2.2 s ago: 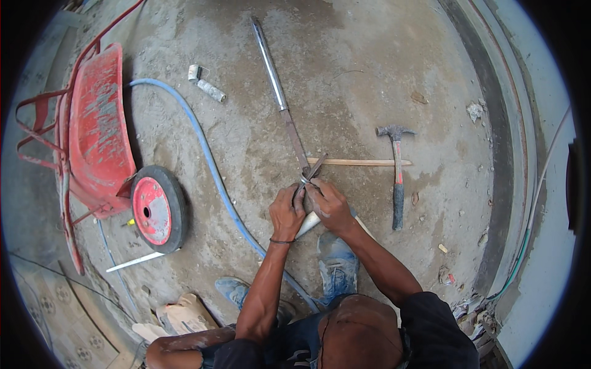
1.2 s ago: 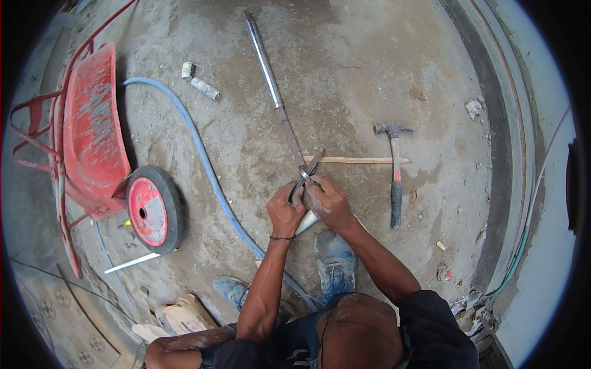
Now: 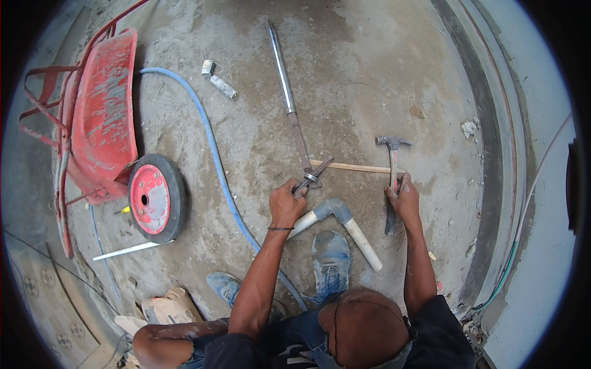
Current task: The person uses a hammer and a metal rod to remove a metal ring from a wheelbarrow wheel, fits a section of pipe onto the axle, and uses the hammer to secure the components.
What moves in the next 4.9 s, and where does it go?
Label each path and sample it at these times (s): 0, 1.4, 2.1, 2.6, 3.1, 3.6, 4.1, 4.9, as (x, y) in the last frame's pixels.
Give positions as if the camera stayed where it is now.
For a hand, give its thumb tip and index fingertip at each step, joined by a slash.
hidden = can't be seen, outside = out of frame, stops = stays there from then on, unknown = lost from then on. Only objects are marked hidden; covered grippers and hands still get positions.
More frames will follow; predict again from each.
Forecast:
small metal bearing ring: (311, 177) (303, 177) (313, 178) (292, 190) (301, 181) (284, 201) (242, 200) (269, 208)
thin rusty metal rod: (313, 175) (308, 173) (314, 177) (275, 203) (251, 205) (236, 212) stops
claw hammer: (393, 180) (346, 179) (390, 184) stops
left hand: (303, 189)/(297, 188) (301, 193)/(297, 186) (308, 188)/(302, 187) (268, 210)/(264, 206) (248, 210)/(240, 203) (267, 198)/(284, 187) (225, 196)/(246, 190) (266, 208)/(270, 195)
right hand: (388, 188)/(400, 178) (352, 191)/(352, 168) (321, 186)/(322, 169) (306, 187)/(300, 168) (292, 201)/(296, 176) (283, 219)/(285, 190) (306, 225)/(305, 209) (309, 218)/(288, 199)

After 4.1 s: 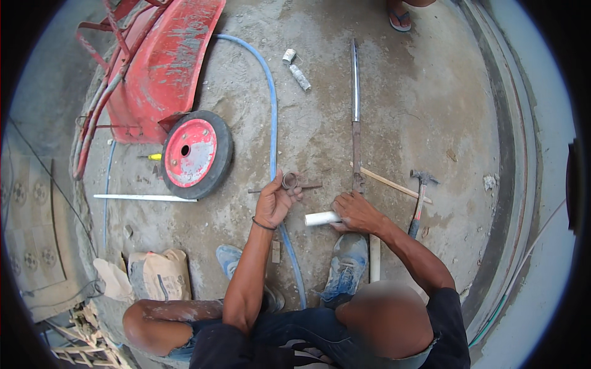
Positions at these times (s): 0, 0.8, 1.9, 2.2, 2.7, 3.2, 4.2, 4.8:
small metal bearing ring: (290, 181) (314, 196) (324, 189) (323, 187) (342, 190) (345, 189) (257, 183) (279, 164)
white PVC pipe with grey elbow: (356, 218) (382, 208) (384, 208) (386, 208) (398, 212) (381, 216) (385, 203) (392, 234)
left hand: (276, 172)/(296, 173) (312, 193)/(317, 185) (318, 187)/(319, 177) (318, 186)/(322, 177) (335, 189)/(334, 177) (332, 185)/(329, 174) (230, 179)/(260, 173) (243, 188)/(224, 168)
right hand: (336, 224)/(339, 210) (348, 214)/(338, 191) (356, 211)/(349, 187) (357, 209)/(350, 184) (355, 209)/(352, 183) (361, 209)/(356, 184) (371, 204)/(369, 186) (382, 240)/(391, 222)

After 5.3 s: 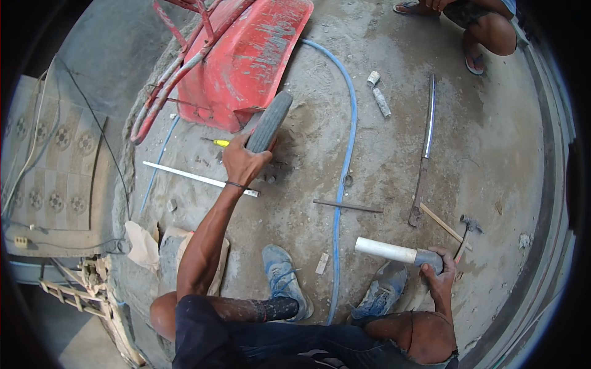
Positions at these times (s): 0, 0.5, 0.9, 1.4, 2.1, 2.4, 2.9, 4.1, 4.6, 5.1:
small metal bearing ring: (348, 181) (348, 181) (348, 181) (348, 181) (348, 181) (348, 181) (348, 181) (337, 169) (345, 174) (344, 169)
white PVC pipe with grey elbow: (426, 259) (364, 153) (357, 141) (357, 162) (455, 230) (452, 243) (446, 240) (412, 214) stops
wheelbarrow wheel with red hub: (267, 126) (273, 157) (275, 152) (294, 144) (273, 136) (262, 130) (260, 137) (268, 132) stops
left hand: (256, 156)/(250, 147) (230, 162)/(233, 158) (237, 156)/(237, 156) (259, 143)/(256, 146) (227, 122)/(230, 122) (222, 111)/(224, 116) (223, 121)/(224, 124) (322, 165)/(341, 168) (333, 168)/(348, 169) (331, 168)/(343, 166)
right hand: (420, 265)/(426, 250) (353, 150)/(359, 145) (348, 141)/(355, 135) (347, 163)/(355, 153) (455, 226)/(457, 221) (454, 240)/(456, 236) (445, 237)/(449, 232) (404, 216)/(419, 203) (397, 220)/(414, 204) (400, 223)/(417, 204)

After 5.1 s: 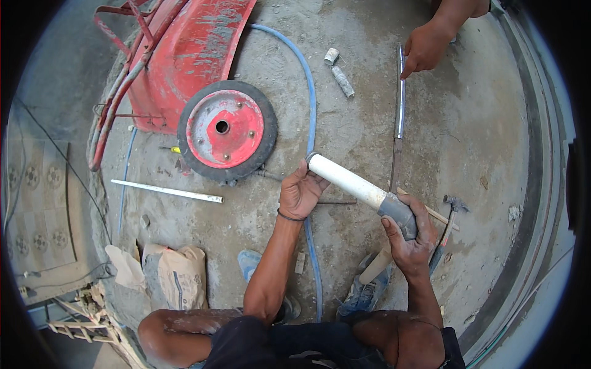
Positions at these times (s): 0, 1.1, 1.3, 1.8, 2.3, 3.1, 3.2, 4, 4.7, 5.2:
small metal bearing ring: (313, 161) (300, 169) (300, 169) (294, 168) (297, 175) (307, 163) (307, 163) (320, 166) (360, 189) (374, 199)
white PVC pipe with grey elbow: (395, 211) (379, 246) (381, 251) (387, 256) (390, 255) (409, 228) (409, 228) (433, 244) (430, 259) (430, 259)
left hand: (299, 162)/(313, 157) (285, 178)/(310, 156) (284, 182)/(309, 155) (276, 182)/(302, 156) (275, 189)/(304, 160) (284, 173)/(307, 155) (285, 172)/(308, 155) (299, 159)/(325, 169) (343, 177)/(361, 194) (358, 189)/(370, 201)
right hand: (382, 220)/(401, 198) (371, 258)/(378, 245) (374, 261)/(373, 257) (375, 268)/(381, 257) (371, 271)/(387, 254) (391, 240)/(410, 217) (392, 240)/(411, 217) (431, 242)/(433, 235) (397, 226)/(403, 211) (370, 219)/(387, 193)

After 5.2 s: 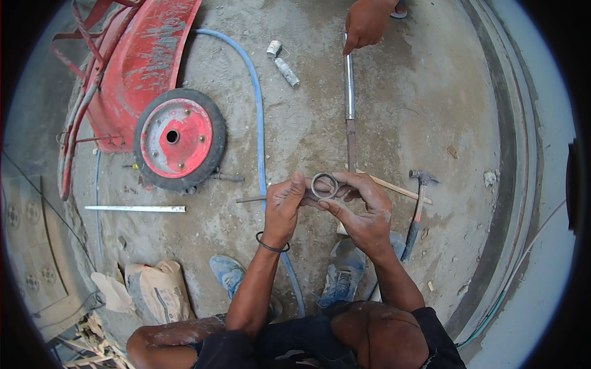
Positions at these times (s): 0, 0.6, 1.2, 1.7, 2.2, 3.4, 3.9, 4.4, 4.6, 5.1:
left hand: (303, 177)/(322, 187) (322, 197)/(315, 167) (325, 202)/(315, 172) (326, 200)/(306, 160) (329, 200)/(306, 157) (329, 197)/(311, 163) (329, 199)/(324, 183) (320, 201)/(330, 192) (322, 204)/(329, 202) (329, 203)/(309, 178)
right hand: (323, 206)/(336, 176) (330, 201)/(338, 174) (330, 201)/(329, 191) (329, 199)/(327, 186) (340, 191)/(330, 183) (341, 191)/(340, 181) (335, 193)/(337, 181) (339, 195)/(338, 180) (341, 196)/(340, 181) (343, 198)/(339, 184)

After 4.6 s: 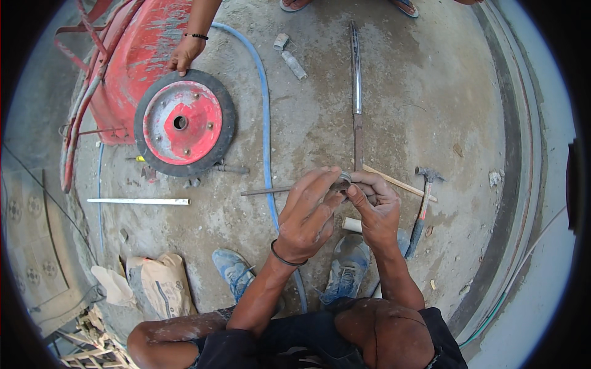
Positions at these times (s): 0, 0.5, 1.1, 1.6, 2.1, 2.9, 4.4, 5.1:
small metal bearing ring: (341, 181) (341, 185) (341, 186) (339, 185) (350, 198) (353, 181) (355, 181) (386, 181)
thin rusty metal rod: (277, 190) (277, 190) (277, 190) (277, 190) (277, 190) (277, 190) (322, 175) (396, 182)
left hand: (330, 198)/(338, 195) (337, 197)/(319, 170) (335, 197)/(320, 169) (331, 201)/(309, 162) (346, 214)/(321, 166) (352, 192)/(337, 154) (325, 163)/(324, 154) (397, 176)/(396, 172)
right hand: (349, 190)/(348, 175) (351, 192)/(348, 178) (348, 192)/(344, 176) (347, 190)/(343, 174) (351, 193)/(346, 178) (355, 195)/(362, 172) (352, 190)/(361, 179) (382, 189)/(391, 180)

